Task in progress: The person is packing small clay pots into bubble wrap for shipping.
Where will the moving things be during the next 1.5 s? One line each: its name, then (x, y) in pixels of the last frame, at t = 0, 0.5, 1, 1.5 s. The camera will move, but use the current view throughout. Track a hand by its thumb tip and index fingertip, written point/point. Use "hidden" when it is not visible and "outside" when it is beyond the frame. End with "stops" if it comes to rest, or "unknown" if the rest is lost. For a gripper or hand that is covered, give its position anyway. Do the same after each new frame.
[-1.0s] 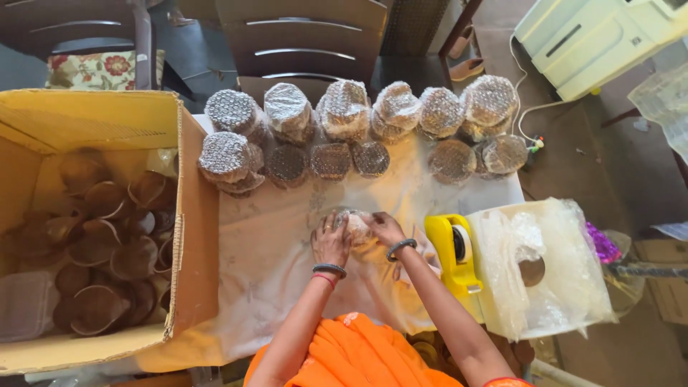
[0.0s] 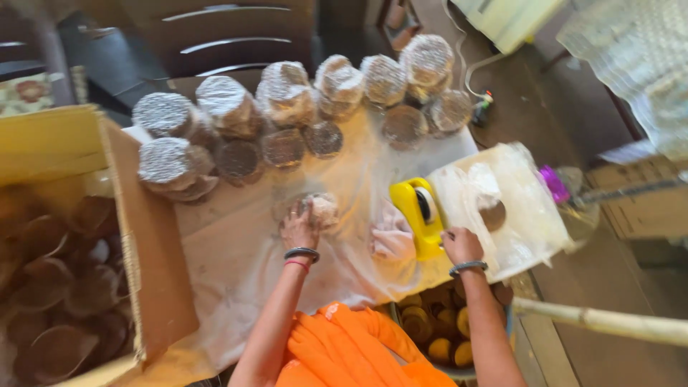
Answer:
strip of clear tape: hidden (442, 227) (446, 245) (447, 247)
right hand: (442, 231)/(444, 234) (444, 229)/(446, 230) (450, 247)/(449, 255) (446, 250)/(447, 259)

